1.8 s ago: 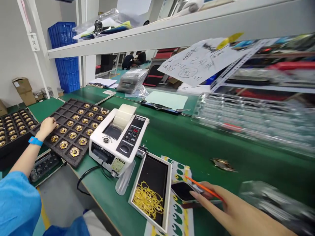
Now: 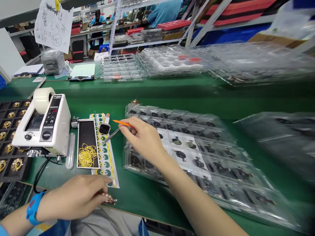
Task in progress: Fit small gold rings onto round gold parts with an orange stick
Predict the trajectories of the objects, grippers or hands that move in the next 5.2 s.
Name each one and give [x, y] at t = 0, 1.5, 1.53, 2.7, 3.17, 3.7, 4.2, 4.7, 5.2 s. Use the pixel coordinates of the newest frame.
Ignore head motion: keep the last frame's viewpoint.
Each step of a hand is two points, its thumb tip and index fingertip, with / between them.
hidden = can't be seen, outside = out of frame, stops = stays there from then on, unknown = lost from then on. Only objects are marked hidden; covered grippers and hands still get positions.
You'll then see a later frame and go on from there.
orange stick: [129, 125] [121, 166] [120, 166] [146, 154] [117, 163] [122, 151] [108, 156] [115, 159] [111, 172]
round gold watch case: [108, 199] [94, 134] [94, 134] [98, 143] [99, 143] [104, 142] [90, 134] [100, 139] [98, 142]
left hand: [106, 193]/[108, 196] [93, 134]/[97, 126] [94, 134]/[97, 126] [105, 144]/[102, 138] [104, 144]/[105, 139] [101, 148]/[109, 137] [91, 133]/[92, 129] [99, 141]/[101, 133] [107, 145]/[99, 134]
right hand: [122, 125]/[118, 126] [112, 158]/[100, 158] [112, 158]/[99, 158] [127, 144]/[116, 141] [108, 147]/[106, 148] [111, 146]/[111, 151] [102, 148]/[100, 149] [107, 148]/[101, 149] [101, 167]/[95, 164]

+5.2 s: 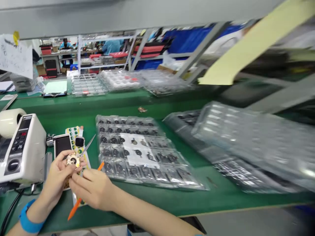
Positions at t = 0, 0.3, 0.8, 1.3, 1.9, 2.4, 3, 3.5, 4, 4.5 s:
orange stick: [86, 191] [166, 156] [177, 159] [155, 144] [97, 156] [98, 152] [95, 160] [91, 163] [88, 164] [96, 169]
round gold watch case: [73, 161] [67, 156] [70, 159] [74, 162] [73, 156] [77, 161] [80, 161] [78, 161] [78, 164] [78, 163]
round black watch screen: hidden hidden [161, 157] [126, 135] [81, 160] [79, 160] [80, 162] [79, 162] [79, 163] [79, 165]
left hand: [80, 162]/[74, 152] [73, 158]/[67, 147] [74, 161]/[72, 150] [80, 163]/[82, 156] [78, 161]/[79, 162] [79, 164]/[82, 149] [81, 166]/[85, 153] [83, 161]/[82, 156] [79, 164]/[83, 164] [82, 161]/[81, 157]
right hand: [76, 188]/[72, 185] [158, 144]/[145, 141] [164, 155]/[158, 160] [136, 138]/[127, 140] [84, 156]/[85, 163] [84, 158]/[86, 165] [85, 158]/[85, 165] [85, 159]/[84, 164] [83, 160]/[82, 164] [83, 160]/[78, 162]

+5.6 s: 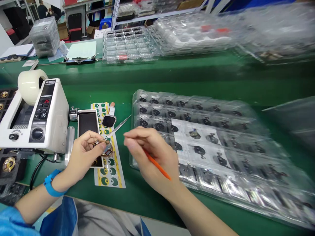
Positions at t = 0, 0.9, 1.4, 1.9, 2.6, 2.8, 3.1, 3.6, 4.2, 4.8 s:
orange stick: [153, 161] [136, 156] [136, 157] [136, 159] [123, 145] [123, 144] [124, 141] [121, 143] [123, 146] [122, 146]
round gold watch case: [104, 147] [102, 142] [107, 139] [112, 137] [105, 145] [105, 147] [107, 148] [108, 148] [106, 149] [106, 149]
piece of clear tape: hidden hidden hidden [16, 174] [103, 155] [105, 156] [99, 150] [104, 151] stops
left hand: [111, 143]/[103, 143] [103, 141]/[108, 143] [44, 164]/[62, 157] [10, 172]/[20, 184] [107, 155]/[95, 174] [104, 160]/[93, 176] [97, 155]/[97, 169] [101, 156]/[101, 171] [102, 156]/[94, 169] [102, 156]/[93, 168]
right hand: [126, 140]/[122, 140] [109, 141]/[114, 160] unknown

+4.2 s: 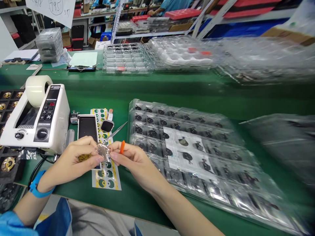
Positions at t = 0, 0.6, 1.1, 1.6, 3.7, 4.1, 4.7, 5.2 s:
orange stick: [122, 147] [121, 148] [119, 148] [123, 149] [126, 121] [149, 123] [145, 162] [124, 175]
round gold watch case: [104, 152] [103, 152] [102, 151] [103, 149] [177, 97] stops
round gold watch case: hidden hidden hidden hidden outside [26, 183] [96, 133] [97, 137]
metal tweezers: [118, 130] [118, 130] [118, 130] [118, 130] [110, 135] [118, 133] [120, 128] [120, 128]
left hand: [102, 156]/[95, 168] [103, 157]/[93, 168] [104, 156]/[94, 167] [100, 149]/[94, 163] outside [3, 176]/[19, 167] [96, 133]/[95, 127] [93, 132]/[97, 129]
right hand: [109, 152]/[109, 159] [107, 152]/[107, 159] [105, 152]/[108, 159] [106, 152]/[112, 159] [111, 120]/[112, 124] [138, 114]/[125, 128] [119, 149]/[111, 153] [116, 167]/[101, 162]

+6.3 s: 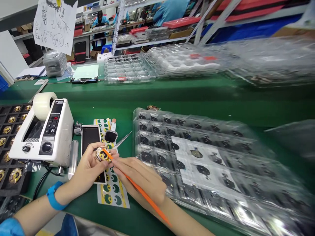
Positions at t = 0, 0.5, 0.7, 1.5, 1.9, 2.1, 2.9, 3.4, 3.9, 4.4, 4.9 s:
orange stick: [136, 186] [123, 193] [139, 194] [169, 165] [166, 172] [167, 174] [120, 166] [125, 166] [107, 175] [127, 213] outside
round gold watch case: [102, 154] [106, 156] [105, 158] [104, 160] [105, 163] [103, 164] [108, 160] [110, 161] [88, 140] stops
left hand: [113, 159]/[107, 146] [110, 159]/[110, 148] [110, 156]/[109, 149] [114, 164]/[107, 155] [116, 168]/[110, 158] [114, 169]/[108, 160] [107, 171]/[113, 152] [109, 169]/[114, 153] [93, 147]/[88, 133] [95, 146]/[87, 135] [93, 144]/[86, 133]
right hand: [116, 166]/[109, 163] [111, 173]/[101, 167] [119, 169]/[109, 168] [145, 152]/[130, 155] [142, 157]/[128, 159] [142, 159]/[128, 160] [115, 159]/[112, 161] [119, 163]/[117, 169] [109, 168]/[110, 176] [113, 204]/[103, 196] outside/[314, 182]

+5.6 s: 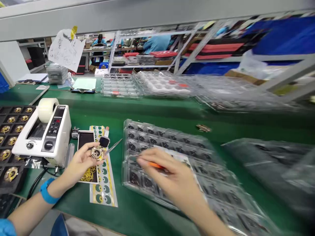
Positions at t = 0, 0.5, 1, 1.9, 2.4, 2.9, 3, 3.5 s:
orange stick: [157, 166] [123, 187] [133, 157] [127, 161] [118, 168] [118, 175] [125, 190] [119, 175]
round gold watch case: [97, 153] [98, 154] [106, 157] [106, 159] [104, 158] [103, 158] [100, 159] [104, 162]
round black watch screen: [134, 158] [105, 165] [108, 157] [106, 159] [104, 160] hidden hidden hidden
left hand: [101, 159]/[101, 145] [101, 163]/[104, 165] [104, 163]/[110, 148] [107, 163]/[111, 151] [109, 157]/[106, 153] [103, 159]/[104, 162] [103, 159]/[100, 160] [110, 162]/[104, 157]
right hand: [141, 160]/[139, 167] [113, 169]/[106, 169] [112, 156]/[111, 162] [111, 157]/[112, 164] [109, 157]/[109, 155] [109, 161]/[109, 162] [109, 168]/[105, 170] [109, 161]/[105, 160]

